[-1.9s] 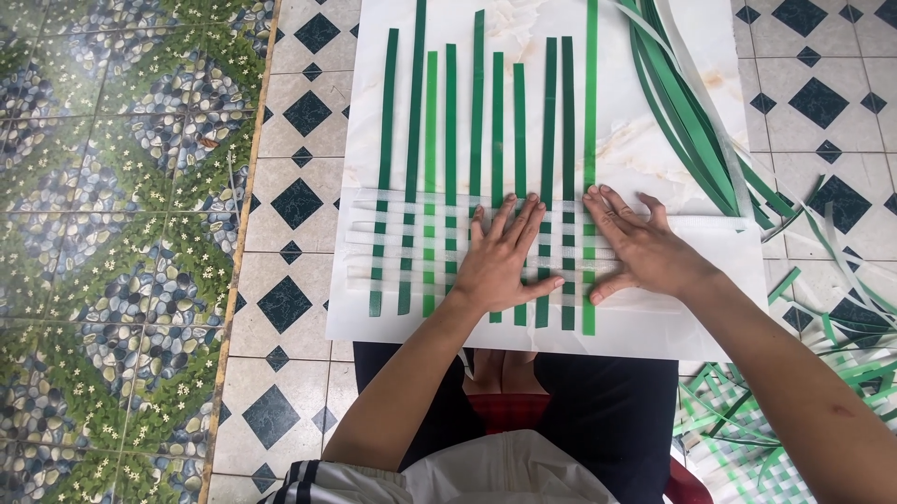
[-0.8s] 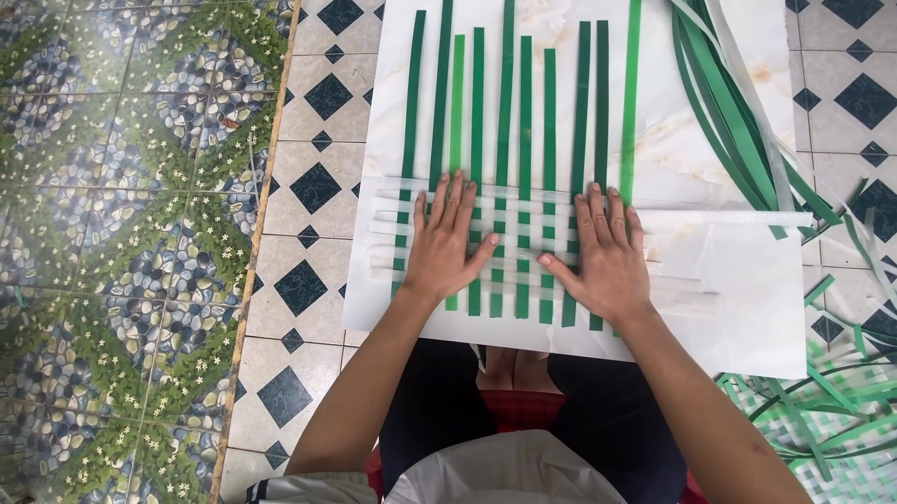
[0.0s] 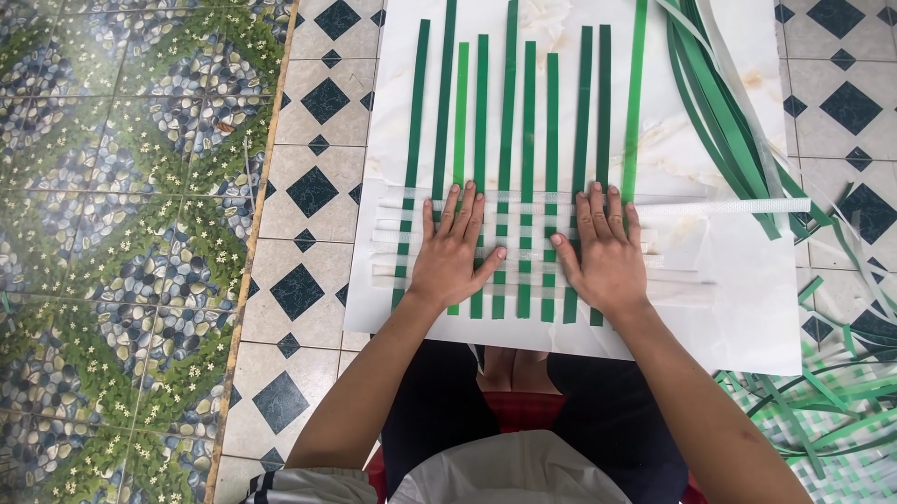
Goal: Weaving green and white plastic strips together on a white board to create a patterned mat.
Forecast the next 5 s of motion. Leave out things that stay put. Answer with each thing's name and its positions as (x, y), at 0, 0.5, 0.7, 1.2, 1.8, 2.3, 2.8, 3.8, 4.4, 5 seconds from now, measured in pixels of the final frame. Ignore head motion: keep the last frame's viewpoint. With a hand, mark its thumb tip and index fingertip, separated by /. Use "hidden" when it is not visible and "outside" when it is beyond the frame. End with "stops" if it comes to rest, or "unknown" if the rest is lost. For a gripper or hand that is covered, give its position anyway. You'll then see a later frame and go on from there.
left hand: (506, 252)/(483, 196) (503, 237)/(480, 189) (503, 243)/(482, 192) (499, 244)/(481, 197) (496, 237)/(480, 189) (495, 244)/(478, 196) stops
right hand: (552, 239)/(581, 194) (549, 249)/(573, 203) (552, 243)/(573, 201) (547, 247)/(570, 201) (548, 236)/(567, 194) (544, 245)/(566, 202) (545, 246)/(576, 205) (632, 206)/(637, 170) (631, 205)/(641, 168) (633, 317)/(626, 191)

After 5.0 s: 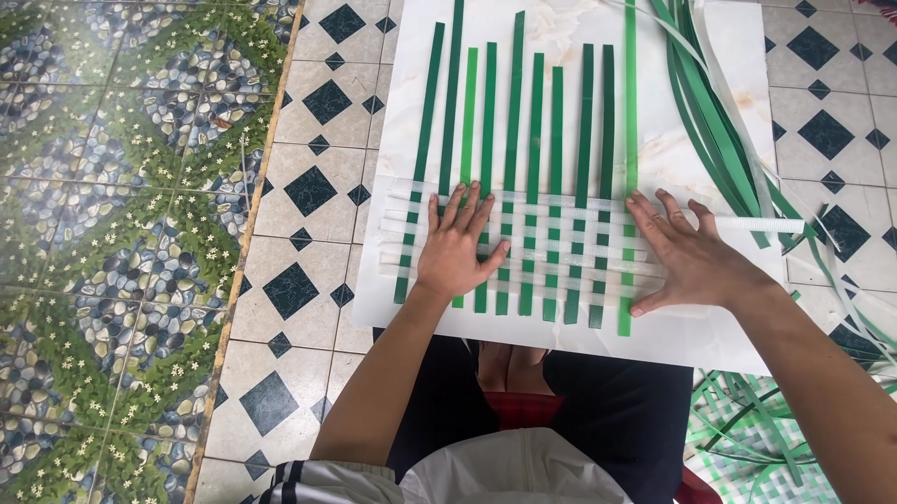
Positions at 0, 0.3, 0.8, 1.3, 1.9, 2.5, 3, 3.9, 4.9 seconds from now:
wide green plastic strip: hidden hidden hidden hidden (693, 68) (695, 86) (691, 88) (707, 79) (708, 74)
bundle of green plastic strips: (706, 115) (706, 115) (706, 115) (706, 115) (704, 81) (712, 100) (702, 98) (716, 107) (711, 122)
right hand: (632, 319)/(629, 199) (622, 319)/(620, 196) (613, 314)/(617, 193) (773, 125)/(801, 112) (719, 146)/(740, 135) (714, 132)/(751, 134) (709, 144)/(732, 142) (756, 134)/(748, 147) (752, 132)/(754, 137)

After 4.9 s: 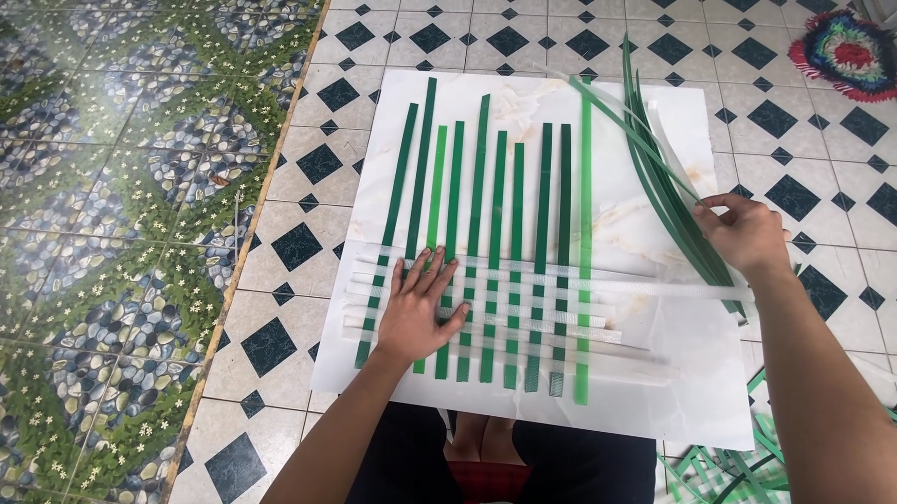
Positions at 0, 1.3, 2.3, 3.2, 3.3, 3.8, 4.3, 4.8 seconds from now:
wide green plastic strip: (653, 154) (675, 310) (531, 494) (543, 455) (552, 445) (487, 444) (374, 361) (440, 408)
left hand: (467, 307)/(456, 260) (476, 316)/(462, 256) (312, 428)/(351, 408) (298, 424)/(354, 419) (329, 403)/(365, 388) (296, 350)/(324, 360) (472, 422)/(496, 424) (360, 375)/(362, 372)
right hand: (697, 207)/(701, 210) outside/(721, 501) outside (802, 478)/(758, 461) (812, 467)/(769, 463) outside (557, 496)/(554, 497) (627, 479)/(623, 482)

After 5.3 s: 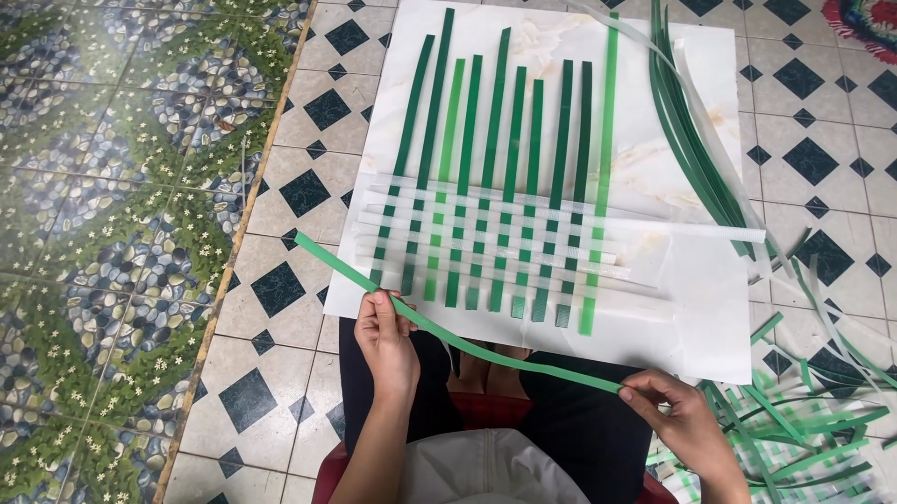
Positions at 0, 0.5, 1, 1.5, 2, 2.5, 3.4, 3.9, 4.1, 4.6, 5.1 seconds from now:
wide green plastic strip: (455, 343) (458, 363) (491, 374) (485, 327) (552, 380) (765, 438) (773, 344) (753, 291) (778, 291) (668, 292) (617, 315)
left hand: (378, 296)/(396, 302) (388, 291)/(406, 305) (436, 325)/(441, 326) (421, 322)/(421, 321) (535, 374)/(530, 375) (587, 313)/(596, 291) stops
right hand: (623, 398)/(619, 396) (599, 413)/(596, 414) (669, 390)/(672, 388) (694, 383)/(703, 382) (622, 413)/(613, 429) (801, 462)/outside (770, 346)/(764, 341) (667, 397)/(658, 377) (742, 379)/(741, 361) (670, 358)/(669, 342) (623, 362)/(624, 346)

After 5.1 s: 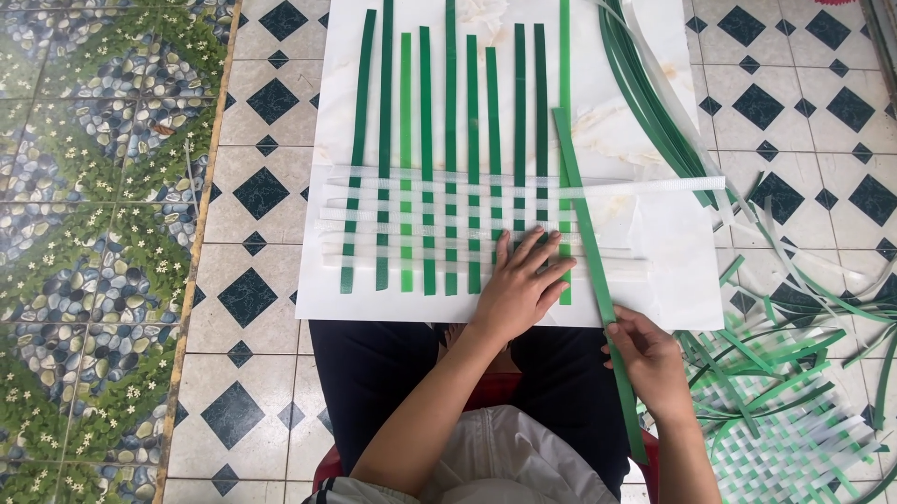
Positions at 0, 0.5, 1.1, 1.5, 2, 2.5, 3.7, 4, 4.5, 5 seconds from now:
wide green plastic strip: (600, 283) (589, 234) (601, 212) (604, 204) (748, 287) outside (673, 82) (679, 81) (672, 70) (672, 70)
translucent white plastic strip: (670, 91) (670, 91) (670, 91) (670, 91) (670, 91) (670, 91) (670, 91) (670, 91) (668, 88) (728, 46)
right hand: (611, 329)/(609, 312) (586, 301)/(613, 271) (613, 341)/(630, 318) (633, 335)/(634, 317) outside outside (694, 136)/(694, 122) (713, 118)/(717, 127) (679, 134)/(689, 142) (771, 126)/(784, 130)

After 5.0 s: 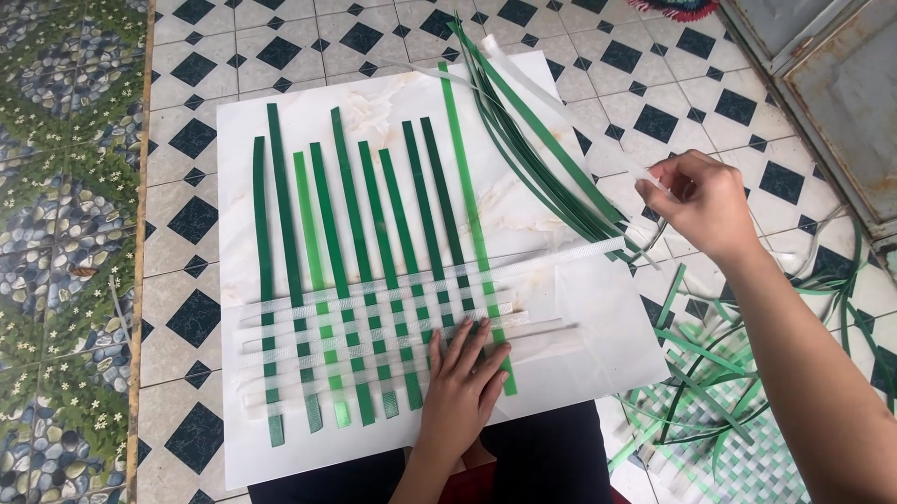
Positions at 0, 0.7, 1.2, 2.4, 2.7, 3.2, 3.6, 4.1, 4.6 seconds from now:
translucent white plastic strip: (582, 123) (583, 266) (389, 240) (370, 275) (373, 280) (374, 289) (376, 287) (366, 288) (371, 280)
left hand: (507, 371)/(510, 348) (500, 379)/(506, 360) (500, 384)/(509, 362) (489, 395)/(492, 390) (489, 395)/(490, 392) (488, 392)/(489, 391) (481, 392)/(480, 386) (209, 314)/(204, 314) (221, 320)/(233, 319)
right hand: (640, 187)/(653, 188) (594, 341)/(575, 341) (492, 262)/(479, 246) (425, 273)/(403, 268) (424, 277)/(407, 271) (397, 290)/(407, 273) (391, 295)/(408, 274) (394, 290)/(408, 277) (402, 278)/(412, 265)

